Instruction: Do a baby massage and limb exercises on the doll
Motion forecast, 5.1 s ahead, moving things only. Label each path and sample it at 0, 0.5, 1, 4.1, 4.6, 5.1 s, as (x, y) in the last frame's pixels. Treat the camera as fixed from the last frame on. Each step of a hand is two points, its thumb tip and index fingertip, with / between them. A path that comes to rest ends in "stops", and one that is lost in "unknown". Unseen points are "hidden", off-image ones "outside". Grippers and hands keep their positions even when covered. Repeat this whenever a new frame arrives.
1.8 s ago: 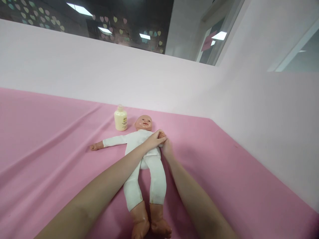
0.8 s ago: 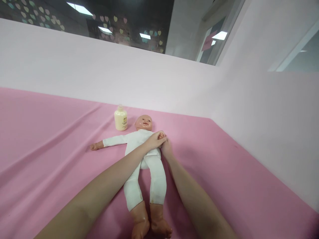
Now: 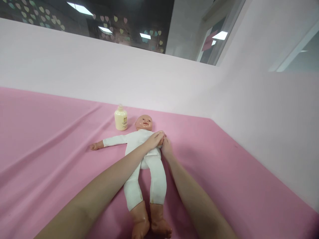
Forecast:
left hand: (165, 131)/(163, 139) (165, 129)/(165, 136) (170, 137)/(167, 134) (168, 134)/(166, 135) (161, 128)/(164, 132) (161, 127)/(164, 133)

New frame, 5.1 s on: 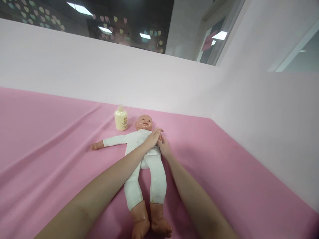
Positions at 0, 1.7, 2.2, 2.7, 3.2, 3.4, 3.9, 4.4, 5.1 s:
left hand: (161, 127)/(164, 133) (165, 138)/(165, 134) (163, 140)/(166, 134) (165, 133)/(164, 132) (162, 127)/(161, 131) stops

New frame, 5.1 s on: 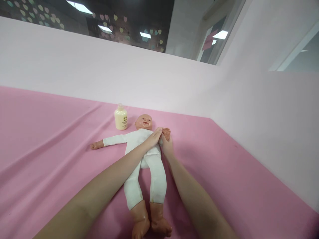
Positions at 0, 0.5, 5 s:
left hand: (162, 128)/(165, 131) (162, 129)/(166, 131) (168, 135)/(166, 140)
right hand: (161, 133)/(161, 129) (167, 131)/(161, 129) unknown

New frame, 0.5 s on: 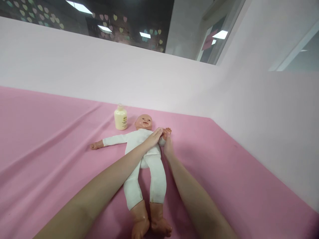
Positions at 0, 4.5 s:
left hand: (162, 129)/(166, 131) (167, 135)/(166, 140)

